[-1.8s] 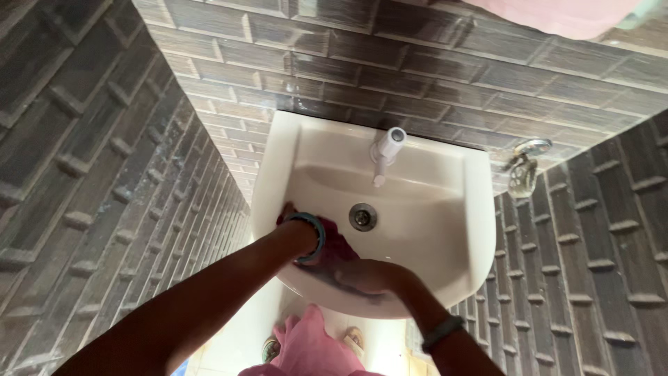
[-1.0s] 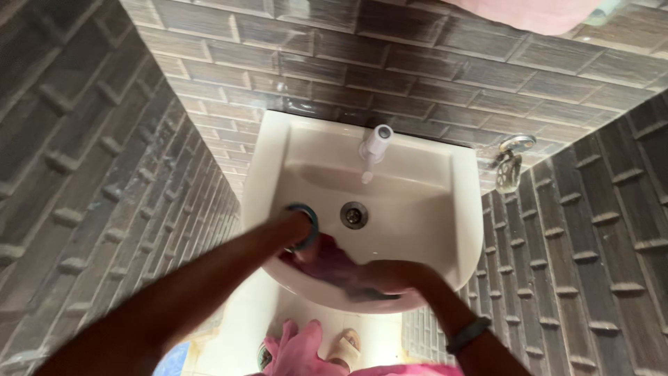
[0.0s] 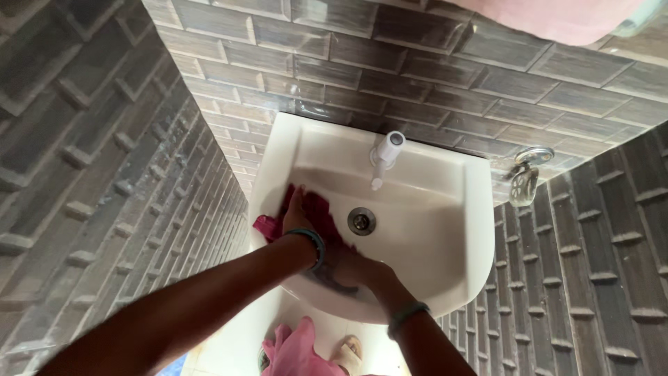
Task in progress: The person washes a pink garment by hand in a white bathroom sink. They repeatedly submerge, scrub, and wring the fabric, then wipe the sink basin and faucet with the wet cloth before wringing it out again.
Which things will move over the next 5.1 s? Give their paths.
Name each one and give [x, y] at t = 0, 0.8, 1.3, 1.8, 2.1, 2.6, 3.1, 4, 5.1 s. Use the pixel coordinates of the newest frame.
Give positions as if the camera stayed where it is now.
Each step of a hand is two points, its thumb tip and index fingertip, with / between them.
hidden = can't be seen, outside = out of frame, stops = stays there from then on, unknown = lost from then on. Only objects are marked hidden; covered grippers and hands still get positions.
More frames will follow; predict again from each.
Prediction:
dark pink cloth: [319, 225] [323, 240] [380, 233] [327, 227] [372, 225] [334, 231] [343, 259] [344, 229] [374, 283]
left hand: [306, 246]/[310, 216] [332, 261]/[326, 232] [382, 270]/[375, 238] [327, 248]/[315, 208] [373, 253]/[368, 218] [353, 252]/[354, 222] [352, 267]/[379, 255] [341, 261]/[336, 238] [345, 301]/[370, 276]
right hand: [320, 268]/[314, 252] [328, 284]/[319, 263] [391, 269]/[387, 254] [332, 271]/[327, 255] [378, 265]/[375, 244] [342, 269]/[339, 251] [365, 282]/[359, 277] [360, 275]/[353, 250] [381, 305]/[377, 284]

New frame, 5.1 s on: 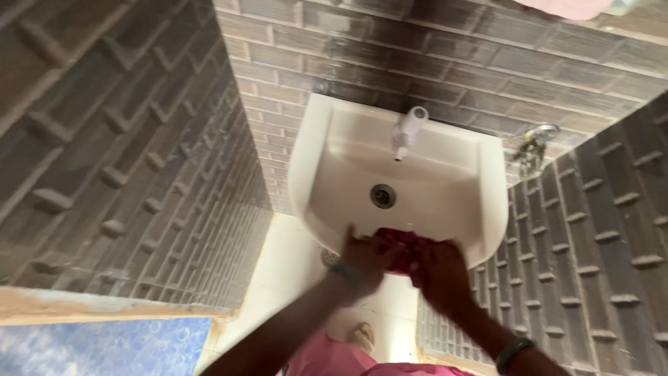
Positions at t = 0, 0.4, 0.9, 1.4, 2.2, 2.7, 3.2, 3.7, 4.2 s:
dark pink cloth: [404, 249] [316, 221] [414, 250] [322, 222] [318, 210] [382, 250] [340, 233] [323, 190] [323, 198]
left hand: [377, 266]/[398, 245] [301, 247]/[313, 217] [387, 263]/[405, 241] [336, 255]/[329, 220] [301, 229]/[312, 209] [401, 290]/[399, 250] [335, 257]/[350, 237] [315, 203]/[321, 191] [323, 220]/[322, 199]
right hand: [411, 266]/[407, 249] [317, 260]/[314, 239] [423, 269]/[414, 243] [336, 254]/[339, 222] [316, 251]/[329, 215] [409, 273]/[387, 245] [353, 261]/[355, 230] [319, 231]/[321, 216] [323, 236]/[329, 228]

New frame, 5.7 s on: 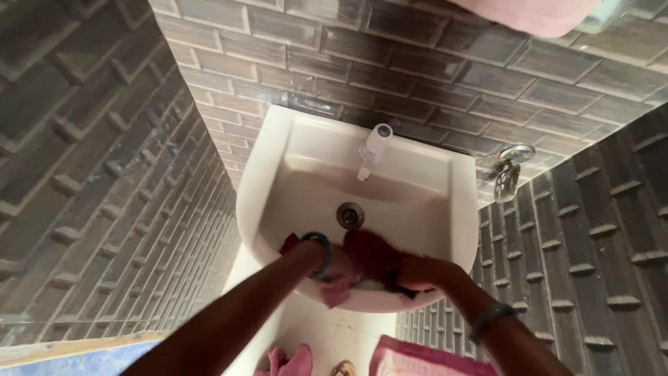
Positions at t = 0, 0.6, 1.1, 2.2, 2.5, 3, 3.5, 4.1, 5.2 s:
dark pink cloth: [363, 259] [380, 255] [440, 214] [443, 185] [443, 216] [449, 171] [447, 215] [449, 199] [444, 211]
left hand: [350, 278]/[345, 269] [349, 273]/[366, 264] [429, 242]/[439, 210] [432, 199]/[438, 190] [434, 233]/[428, 216] [442, 188]/[440, 165] [442, 252]/[446, 214] [436, 230]/[441, 208] [441, 235]/[443, 212]
right hand: [389, 294]/[376, 267] [382, 291]/[391, 279] [432, 241]/[447, 205] [435, 218]/[456, 181] [435, 253]/[462, 211] [440, 201]/[449, 166] [443, 249]/[463, 211] [438, 230]/[464, 194] [437, 250]/[460, 209]

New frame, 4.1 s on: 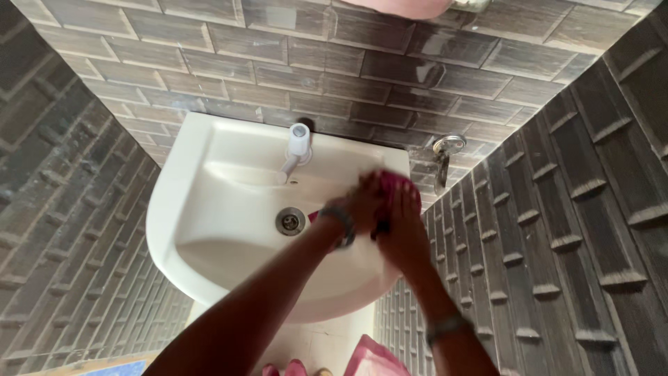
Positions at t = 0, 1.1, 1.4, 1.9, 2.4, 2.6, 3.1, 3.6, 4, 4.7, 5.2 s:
dark pink cloth: [387, 195] [382, 209] [382, 188] [381, 190] [371, 217] [365, 207] [329, 274] [241, 259] [279, 281] [196, 164] [213, 135]
left hand: [378, 228]/[382, 205] [381, 234]/[383, 210] [379, 225]/[382, 181] [375, 232]/[382, 190] [382, 251]/[385, 225] [374, 235]/[375, 216] [324, 291]/[324, 286] [267, 306]/[273, 289] [294, 310]/[296, 286] [196, 190]/[176, 159] [217, 149]/[187, 117]
right hand: [379, 229]/[399, 189] [378, 250]/[396, 205] [376, 229]/[391, 186] [377, 228]/[383, 192] [382, 258]/[384, 206] [376, 243]/[372, 195] [328, 301]/[330, 285] [274, 328]/[272, 297] [296, 318]/[281, 304] [183, 212]/[186, 175] [203, 168]/[209, 135]

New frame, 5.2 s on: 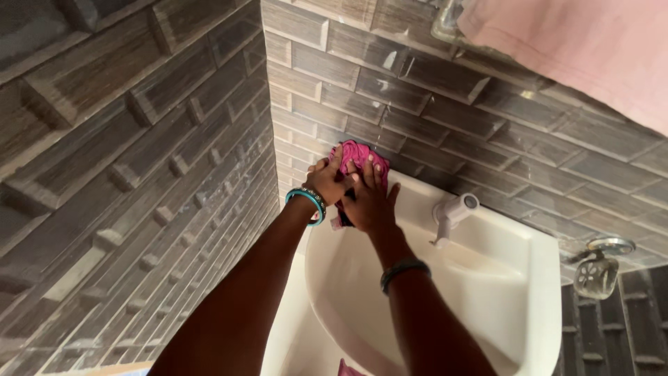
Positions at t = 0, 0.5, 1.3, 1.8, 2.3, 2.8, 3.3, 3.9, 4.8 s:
dark pink cloth: [357, 163] [396, 176] [370, 182] [356, 185] [364, 167] [332, 209] [345, 265] [404, 269] [404, 306]
left hand: [358, 178]/[336, 140] [369, 183]/[368, 155] [353, 179]/[348, 165] [333, 200]/[322, 180] [344, 176]/[331, 158] [315, 227]/[312, 200] [349, 295]/[341, 263] [396, 292]/[383, 258] [400, 349]/[389, 326]
right hand: [341, 191]/[352, 162] [390, 207]/[427, 185] [359, 224]/[350, 185] [344, 220]/[346, 187] [346, 201]/[357, 187] [325, 257]/[320, 249] [361, 333]/[359, 337] [411, 310]/[420, 315] [422, 332]/[439, 352]

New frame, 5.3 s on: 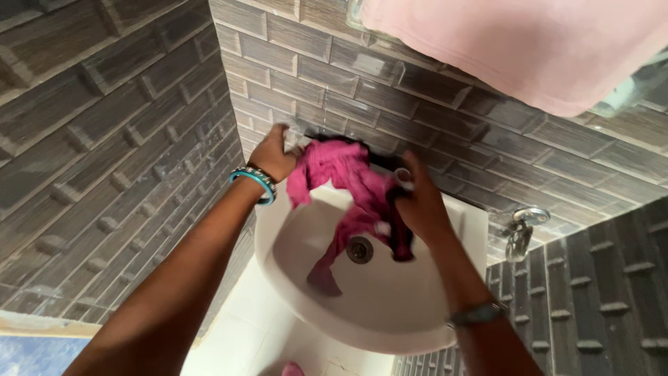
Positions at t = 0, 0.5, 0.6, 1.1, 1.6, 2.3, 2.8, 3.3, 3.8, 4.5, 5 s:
dark pink cloth: [347, 183] [338, 162] [339, 164] [336, 184] [345, 229] [363, 291] [357, 252] [351, 264] [357, 290] [357, 251] [361, 299]
left hand: [309, 158]/[295, 138] [332, 204]/[335, 161] [331, 205]/[335, 165] [320, 226]/[327, 190] [337, 257]/[338, 225] [327, 245]/[333, 218] [342, 271]/[345, 235] [340, 288]/[345, 265] [353, 304]/[346, 267] [359, 269]/[358, 240] [339, 291]/[334, 289]
right hand: [393, 200]/[394, 173] [341, 196]/[353, 167] [343, 195]/[351, 169] [349, 230]/[346, 203] [360, 282]/[360, 256] [429, 294]/[420, 263] [365, 284]/[368, 252] [358, 294]/[358, 277] [364, 306]/[361, 295] [362, 275]/[367, 248] [375, 294]/[373, 300]

